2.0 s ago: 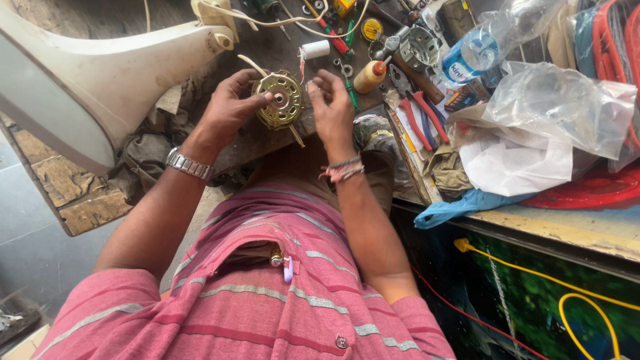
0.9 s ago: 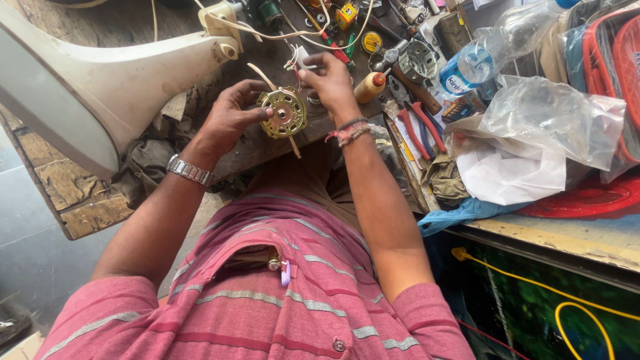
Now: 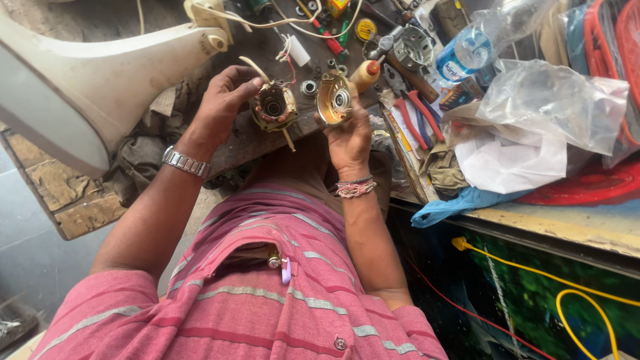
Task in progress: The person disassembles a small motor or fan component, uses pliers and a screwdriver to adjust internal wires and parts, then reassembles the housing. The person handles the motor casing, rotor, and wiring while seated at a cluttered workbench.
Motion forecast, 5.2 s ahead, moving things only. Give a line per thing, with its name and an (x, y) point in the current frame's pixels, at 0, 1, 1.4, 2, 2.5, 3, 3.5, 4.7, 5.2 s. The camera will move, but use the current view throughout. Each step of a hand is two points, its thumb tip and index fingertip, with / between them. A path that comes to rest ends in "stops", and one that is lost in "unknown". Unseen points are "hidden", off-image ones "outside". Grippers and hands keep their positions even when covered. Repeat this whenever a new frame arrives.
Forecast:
brass perforated motor end cover: (334, 98) (324, 106) (306, 84) (334, 138) (315, 113) (278, 103) (271, 104) (276, 102) (274, 99)
fan motor stator body with wires: (273, 106) (270, 105) (273, 109) (273, 104) (274, 104) (262, 107) (258, 108) (275, 108) (273, 106)
white cylindrical capacitor: (297, 51) (288, 44) (257, 40) (253, 55) stops
left hand: (260, 82)/(261, 75) (277, 46)/(272, 25) (251, 58)/(248, 42) (270, 118)/(248, 108) (251, 99)/(255, 88) (242, 95)/(257, 89) (247, 97)/(251, 85) stops
right hand: (351, 106)/(347, 84) (328, 108)/(329, 92) (306, 100)/(313, 69) (329, 151)/(343, 127) (305, 134)/(323, 93) (280, 126)/(284, 75) (273, 128)/(273, 75) (284, 141)/(315, 95) (267, 130)/(299, 77)

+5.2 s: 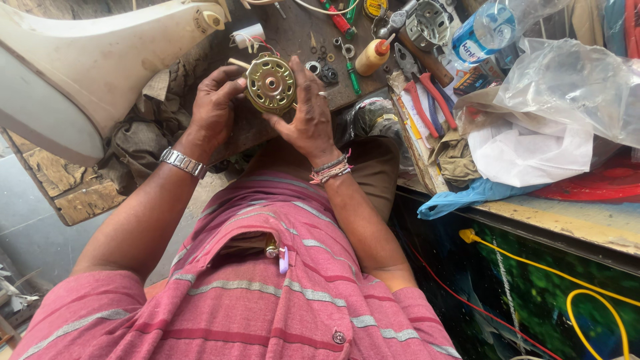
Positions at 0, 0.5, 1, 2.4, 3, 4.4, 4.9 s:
brass perforated motor end cover: (271, 83) (268, 88) (268, 89) (316, 86) (285, 103) (285, 74) (270, 76)
white cylindrical capacitor: (248, 36) (248, 36) hidden hidden hidden (231, 58) (233, 62)
left hand: (244, 82)/(246, 70) (234, 68)/(232, 64) (260, 55)/(273, 48) (251, 64)/(247, 55) (263, 73)/(260, 57) (245, 73)/(241, 74) (240, 79)/(237, 80)
right hand: (264, 117)/(297, 60) (255, 110)/(283, 60) (254, 114)/(278, 64) (287, 105)/(335, 66) (264, 128)/(301, 79) (272, 110)/(290, 39) (279, 110)/(259, 46)

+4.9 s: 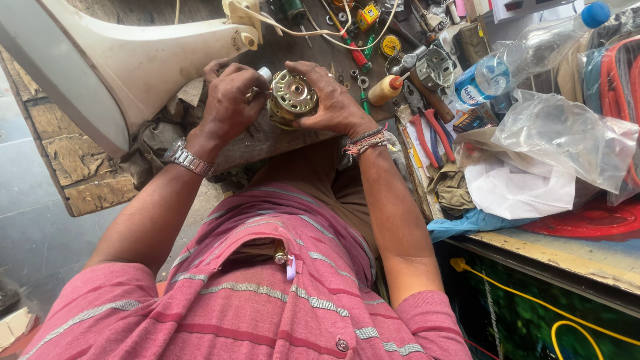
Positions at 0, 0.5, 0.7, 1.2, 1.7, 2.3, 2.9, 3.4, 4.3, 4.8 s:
brass perforated motor end cover: (294, 92) (286, 101) (287, 101) (285, 101) (283, 99) (281, 100) (287, 98) (301, 108) (316, 98) (308, 99)
fan motor stator body with wires: (282, 109) (279, 112) (280, 110) (279, 109) (272, 105) (270, 108) (276, 107) (286, 105) (301, 102) (291, 90)
white cylindrical capacitor: (263, 75) (263, 77) (260, 80) (255, 93) (252, 87) (250, 88) (255, 85) (269, 84) (282, 57) (271, 60)
left hand: (265, 91)/(263, 92) (260, 106)/(262, 90) (261, 106)/(267, 95) (276, 136)/(272, 120) (254, 99)/(271, 98) (261, 100)/(270, 90) (266, 98)/(269, 93) (300, 106)/(290, 87) (310, 125)/(303, 76) (307, 106)/(292, 67)
right hand: (297, 124)/(288, 64) (297, 127)/(277, 73) (289, 127)/(271, 72) (288, 127)/(263, 77) (275, 123)/(280, 62) (284, 125)/(265, 67) (282, 118)/(275, 65) (287, 127)/(305, 84) (287, 124)/(335, 88) (280, 118)/(327, 73)

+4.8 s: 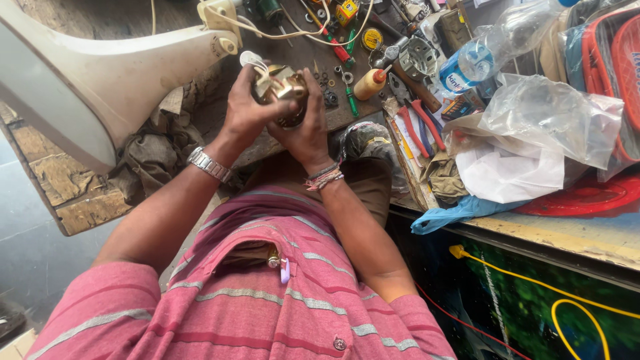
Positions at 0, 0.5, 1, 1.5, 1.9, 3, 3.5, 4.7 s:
brass perforated motor end cover: (292, 98) (288, 104) (288, 112) (284, 113) (282, 113) (282, 107) (272, 102) (283, 111)
fan motor stator body with wires: (274, 90) (270, 103) (272, 110) (272, 109) (272, 108) (281, 114) stops
white cylindrical capacitor: (251, 61) (248, 69) (248, 75) (249, 78) (248, 76) (251, 74) (255, 66) (256, 73)
left hand: (291, 106)/(274, 67) (260, 72)/(281, 80) (261, 95)/(278, 85) (283, 112)/(281, 88) (282, 114)/(279, 90) (274, 96)/(282, 88) (260, 90)/(278, 88) (279, 104)/(281, 87)
right hand: (265, 119)/(308, 71) (268, 128)/(302, 71) (273, 134)/(290, 76) (270, 135)/(289, 76) (273, 135)/(301, 77) (309, 109)/(302, 98) (313, 92)/(293, 99) (282, 137)/(298, 84)

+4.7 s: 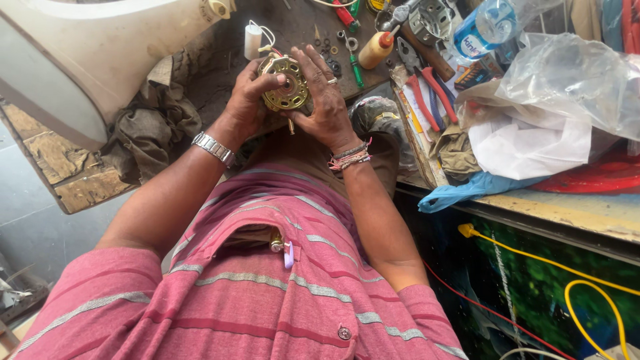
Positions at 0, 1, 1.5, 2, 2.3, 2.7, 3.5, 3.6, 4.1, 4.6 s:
brass perforated motor end cover: (283, 84) (279, 92) (276, 102) (279, 101) (279, 93) (280, 91) (282, 90) (281, 88) (285, 85) (295, 78)
left hand: (279, 77)/(280, 58) (271, 90)/(278, 61) (276, 98)/(278, 63) (277, 92)/(278, 65) (279, 82)/(279, 67) (275, 81)/(276, 66) (274, 79)/(275, 66) (274, 79)/(274, 66) (277, 75)/(281, 61) (255, 64)/(280, 62)
right hand: (283, 113)/(298, 52) (300, 95)/(314, 66) (296, 107)/(296, 71) (300, 101)/(305, 74) (304, 125)/(302, 126) (291, 130)/(292, 131) (293, 131)/(285, 137) (293, 131)/(288, 136) (274, 106)/(308, 47) (276, 97)/(315, 39)

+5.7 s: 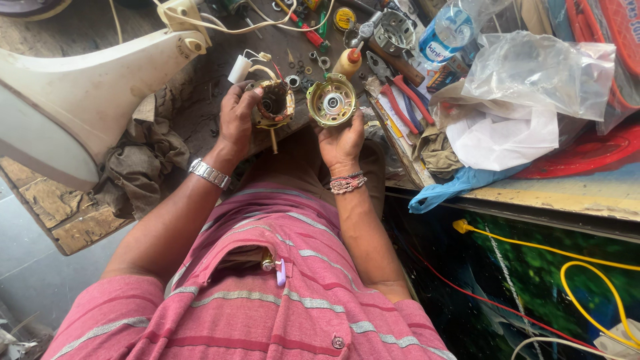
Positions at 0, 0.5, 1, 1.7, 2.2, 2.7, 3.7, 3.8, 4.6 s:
brass perforated motor end cover: (331, 102) (323, 108) (306, 113) (292, 114) stops
fan motor stator body with wires: (271, 103) (253, 104) (256, 103) (253, 106) (253, 107) stops
white cylindrical capacitor: (239, 69) (239, 66) (241, 67) (257, 78) (261, 79) (266, 83) (271, 82) (269, 83) (267, 85)
left hand: (257, 90)/(260, 83) (240, 88)/(237, 80) (272, 124)/(235, 68) (264, 128)/(253, 80) stops
right hand: (360, 105)/(339, 90) (344, 110)/(332, 104) (324, 126)/(319, 125) (294, 94)/(283, 74) (278, 98)/(270, 89) (278, 104)/(281, 97) (287, 103)/(291, 95) (285, 94)/(291, 89) (281, 87)/(277, 83)

